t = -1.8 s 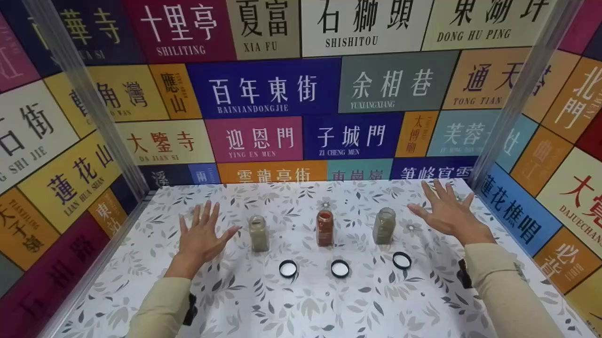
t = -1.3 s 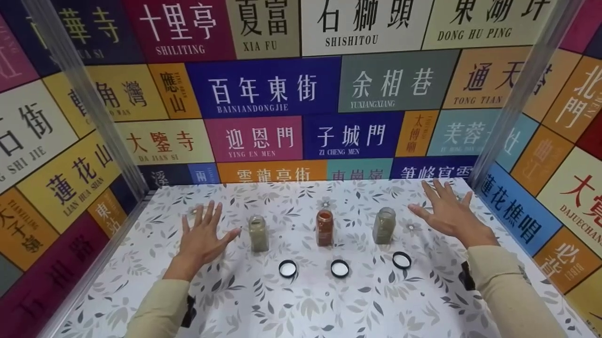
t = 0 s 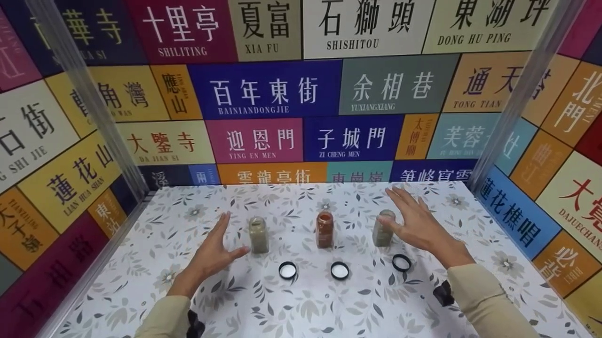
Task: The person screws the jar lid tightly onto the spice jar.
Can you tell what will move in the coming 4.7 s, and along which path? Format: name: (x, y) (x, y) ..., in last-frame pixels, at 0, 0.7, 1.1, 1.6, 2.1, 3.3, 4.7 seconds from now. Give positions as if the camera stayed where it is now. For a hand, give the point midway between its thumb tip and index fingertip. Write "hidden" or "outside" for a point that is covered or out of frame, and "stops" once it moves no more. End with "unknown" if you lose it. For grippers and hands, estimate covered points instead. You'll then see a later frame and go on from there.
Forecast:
left hand: (245, 225) (250, 229) (251, 231) (255, 233) (259, 232) (262, 228) (264, 229)
right hand: (388, 199) (364, 212) (350, 221) (328, 237) (307, 248) (290, 262) (288, 265)

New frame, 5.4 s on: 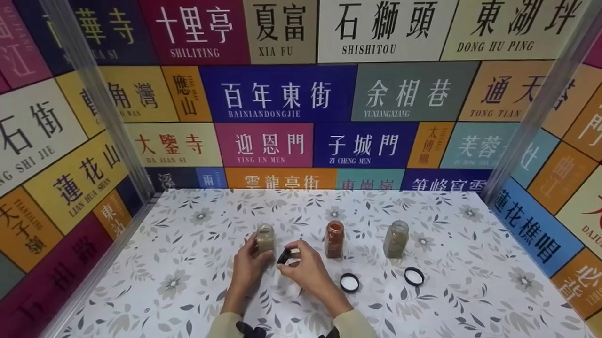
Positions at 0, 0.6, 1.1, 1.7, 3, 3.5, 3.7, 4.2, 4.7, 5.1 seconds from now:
black jar lid with white lining: (284, 256) (277, 238) (271, 230) (267, 226) stops
right hand: (288, 252) (281, 232) (274, 226) stops

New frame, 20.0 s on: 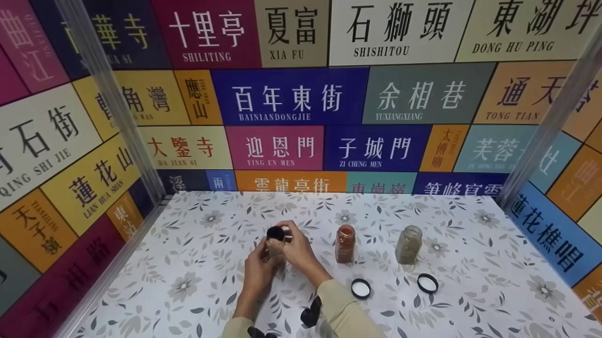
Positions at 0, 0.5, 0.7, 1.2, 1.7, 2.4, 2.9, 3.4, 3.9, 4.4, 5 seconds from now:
left hand: (280, 241) (281, 241) (281, 242) (278, 241) (274, 241) (290, 246) (302, 243) (317, 236) (330, 235) (335, 235) (343, 240)
right hand: (279, 230) (280, 228) (281, 227) (289, 221) (298, 216) (324, 212) (347, 211) (360, 212) (369, 220) (374, 229) (371, 251)

